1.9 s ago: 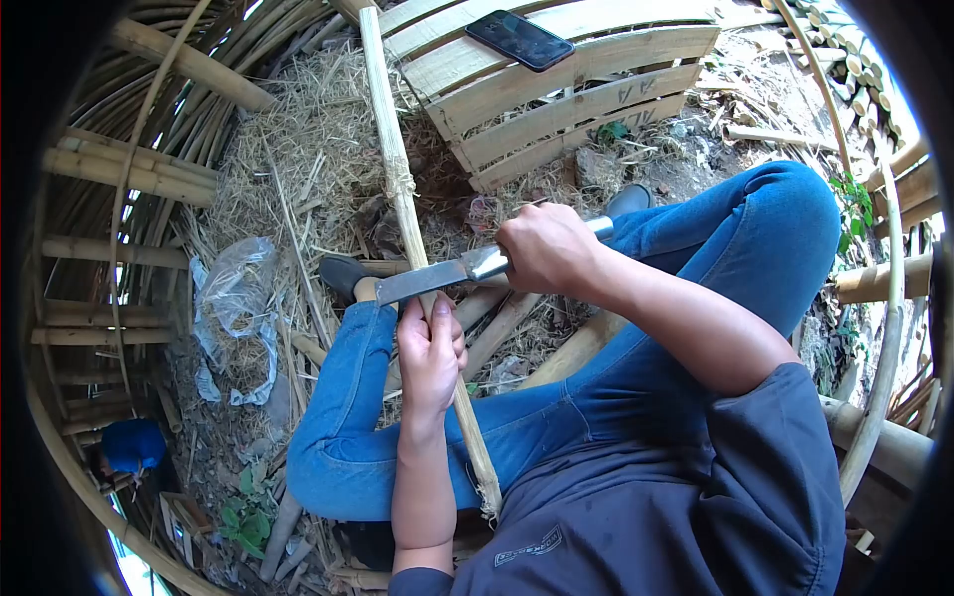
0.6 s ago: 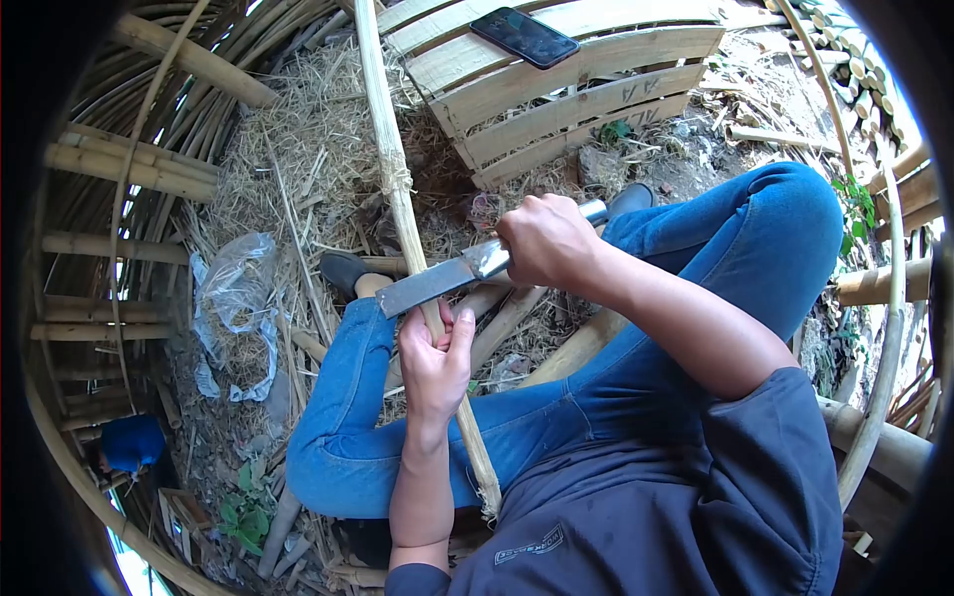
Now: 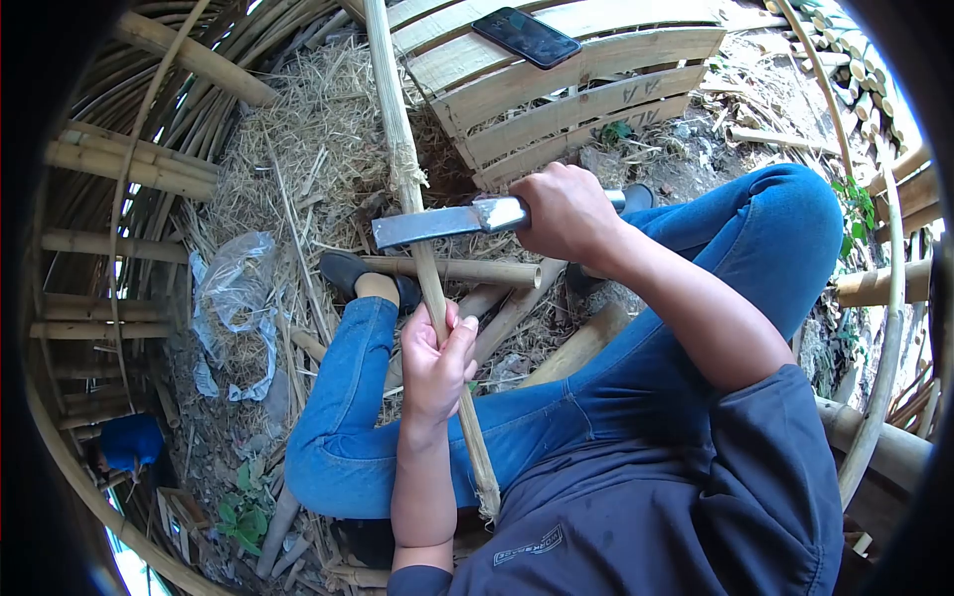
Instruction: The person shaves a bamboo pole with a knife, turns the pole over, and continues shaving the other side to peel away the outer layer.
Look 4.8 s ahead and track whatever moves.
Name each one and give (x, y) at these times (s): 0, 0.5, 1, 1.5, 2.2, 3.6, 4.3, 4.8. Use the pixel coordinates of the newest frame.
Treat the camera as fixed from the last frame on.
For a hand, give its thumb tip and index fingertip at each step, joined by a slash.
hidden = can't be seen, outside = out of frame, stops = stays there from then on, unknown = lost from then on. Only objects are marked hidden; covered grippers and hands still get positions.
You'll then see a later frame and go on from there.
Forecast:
pale bamboo strip: (423, 256) (416, 249) (423, 264) (419, 256) (442, 253) (424, 254) (428, 251) (431, 259)
metal-handled knife: (493, 216) (485, 253) (488, 226) (487, 234) (493, 197) (497, 202) (486, 251) (489, 231)
left hand: (475, 319)/(456, 323) (476, 323)/(447, 324) (479, 335)/(448, 333) (474, 330)/(440, 328) (497, 337)/(465, 337) (477, 329)/(458, 324) (446, 304)/(453, 312) (450, 305)/(453, 318)
right hand: (530, 224)/(529, 214) (520, 245)/(524, 241) (526, 220)/(524, 216) (521, 233)/(524, 228) (527, 208)/(526, 200) (534, 206)/(533, 196) (519, 243)/(520, 238) (520, 221)/(524, 217)

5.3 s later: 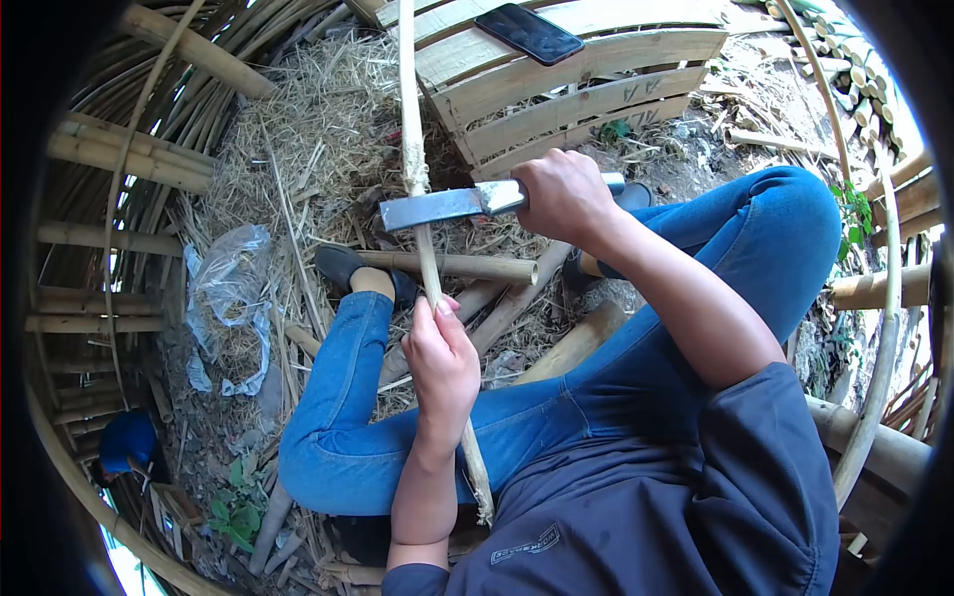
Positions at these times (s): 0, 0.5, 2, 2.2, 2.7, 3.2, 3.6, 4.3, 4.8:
pale bamboo strip: (426, 253) (424, 250) (448, 258) (426, 258) (420, 252) (434, 258) (430, 262) (441, 260) (435, 255)
metal-handled knife: (496, 197) (485, 253) (504, 194) (496, 200) (483, 252) (492, 205) (493, 210) stops
right hand: (530, 202)/(531, 195) (512, 245)/(522, 242) (534, 194)/(542, 192) (527, 210)/(529, 204) (512, 248)/(518, 243) (518, 213)/(527, 201) (529, 213)/(529, 204) (526, 207)/(529, 201) (523, 219)/(528, 211)

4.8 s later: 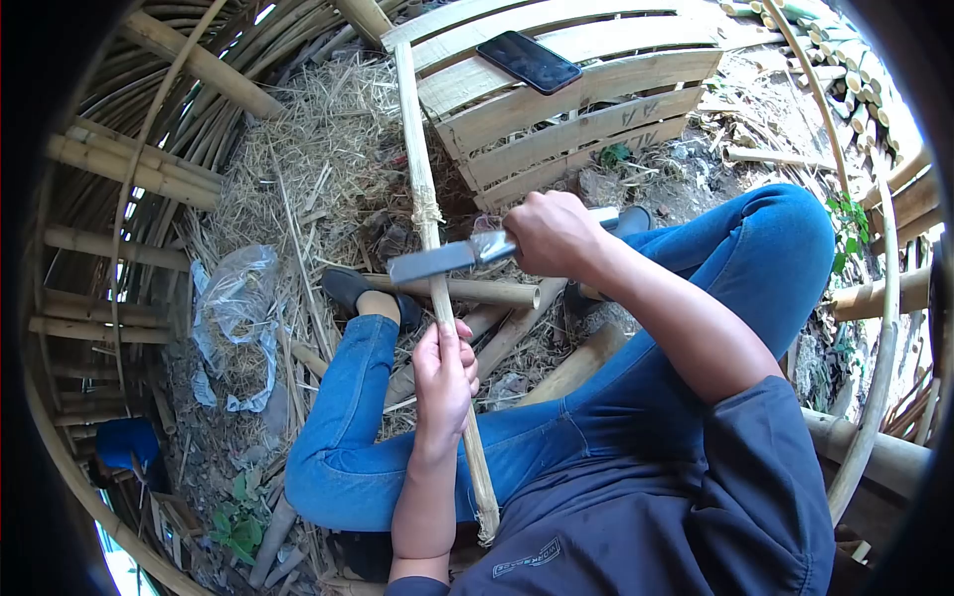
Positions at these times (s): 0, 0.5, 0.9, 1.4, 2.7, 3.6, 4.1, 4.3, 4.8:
pale bamboo strip: (440, 283) (440, 274) (437, 278) (420, 267) (435, 280) (418, 267) (421, 269) (419, 281) (418, 265)
metal-handled knife: (493, 246) (503, 220) (499, 228) (486, 267) (489, 244) (482, 264) (491, 220) (486, 247) (479, 268)
left hand: (446, 320)/(467, 332) (446, 322)/(467, 332) (445, 321)/(467, 334) (436, 319)/(447, 312) (453, 331)/(456, 329) (424, 313)/(447, 320) (429, 315)/(451, 326) (426, 313)/(445, 320) (439, 323)/(447, 324)
right hand: (524, 247)/(528, 240) (532, 226)/(538, 224) (530, 234)/(534, 229) (522, 264)/(523, 258) (519, 245)/(521, 240) (510, 258)/(517, 256) (523, 228)/(522, 222) (517, 249)/(516, 244) (512, 257)/(517, 254)

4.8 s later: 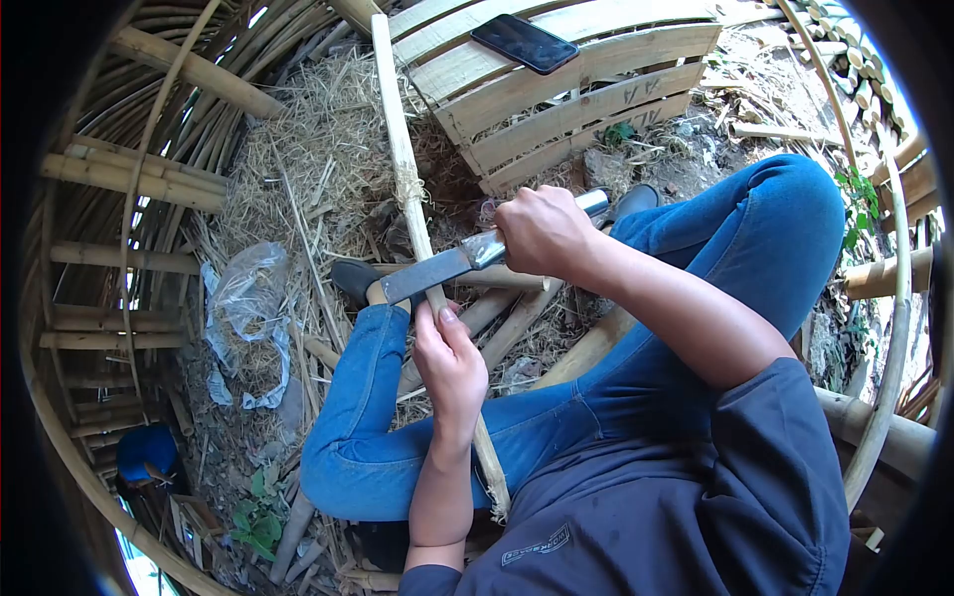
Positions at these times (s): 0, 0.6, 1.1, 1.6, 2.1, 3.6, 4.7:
pale bamboo strip: (422, 250) (410, 266) (412, 261) (411, 265) (434, 269) (418, 254) (420, 253)
metal-handled knife: (484, 250) (495, 216) (488, 256) (497, 209) (499, 211) (480, 263) (497, 202)
left hand: (445, 307)/(454, 308) (421, 299)/(439, 299) (419, 306)/(442, 322) (429, 309)/(440, 290) (469, 350)/(463, 326) (421, 295)/(448, 307) (427, 302)/(456, 319)
right hand: (517, 238)/(522, 235) (530, 217)/(531, 211) (520, 245)/(520, 240) (526, 216)/(525, 208) (534, 217)/(533, 209) (500, 272)/(508, 259) (528, 204)/(530, 199)

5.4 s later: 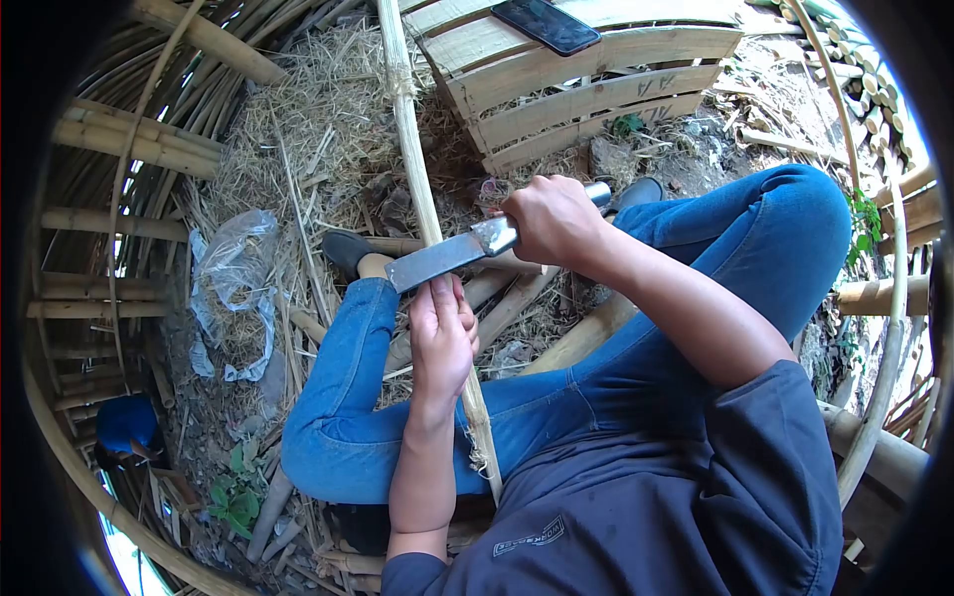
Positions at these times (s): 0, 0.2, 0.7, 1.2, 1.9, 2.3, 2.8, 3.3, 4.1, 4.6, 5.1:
pale bamboo strip: (428, 223) (435, 235) (447, 228) (433, 227) (432, 229) (438, 221) (473, 231) (429, 226) (462, 237) (449, 230) (437, 248)
metal-handled knife: (495, 235) (495, 207) (504, 184) (498, 233) (505, 174) (495, 238) (522, 155) (500, 234) (521, 167) (522, 154) (498, 226)
left hand: (435, 272)/(461, 294) (445, 280)/(471, 305) (444, 270)/(471, 291) (438, 274)/(461, 298) (434, 278)/(433, 305) (441, 281)/(441, 313) (470, 288)/(488, 318) (448, 286)/(459, 293) (474, 293)/(475, 303) (460, 278)/(469, 294) (444, 274)/(461, 282)
right hand: (522, 230)/(526, 225) (524, 207)/(529, 205) (528, 200)/(533, 192) (528, 234)/(532, 228) (513, 196)/(525, 193) (527, 247)/(531, 237) (553, 176)/(555, 164) (530, 239)/(540, 230) (548, 179)/(552, 174) (534, 173)/(552, 169) (506, 247)/(536, 223)

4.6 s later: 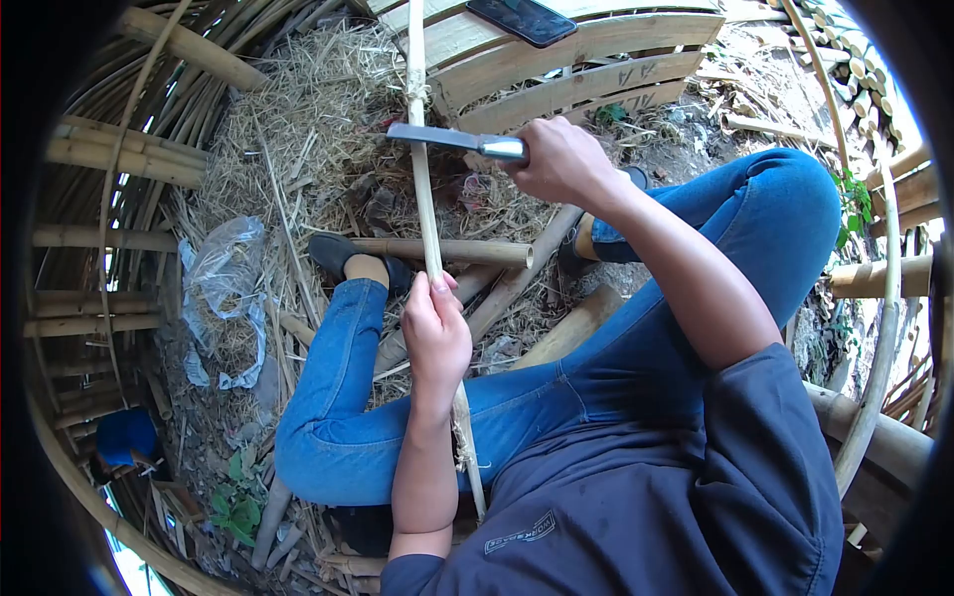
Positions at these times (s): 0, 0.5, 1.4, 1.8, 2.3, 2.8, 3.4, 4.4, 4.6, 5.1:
pale bamboo strip: (428, 228) (416, 246) (424, 228) (432, 227) (409, 219) (430, 226) (425, 223) (382, 252) (387, 245) (395, 240)
metal-handled knife: (499, 148) (477, 221) (478, 192) (501, 144) (473, 221) (492, 157) (490, 152) (475, 196) stops
left hand: (440, 276)/(450, 291) (424, 272)/(442, 279) (446, 286)/(459, 301) (450, 287)/(464, 307) (439, 283)/(446, 295) (457, 290)/(466, 313) (443, 289)/(452, 270) (375, 248)/(402, 244) (388, 253)/(414, 254) (397, 263)/(422, 270)
right hand: (512, 166)/(530, 161) (485, 242)/(515, 216) (508, 201)/(510, 193) (528, 159)/(526, 151) (508, 219)/(506, 208) (523, 167)/(518, 157) (508, 170)/(515, 164) (492, 211)/(506, 196) (485, 212)/(505, 198) (476, 213)/(507, 200)

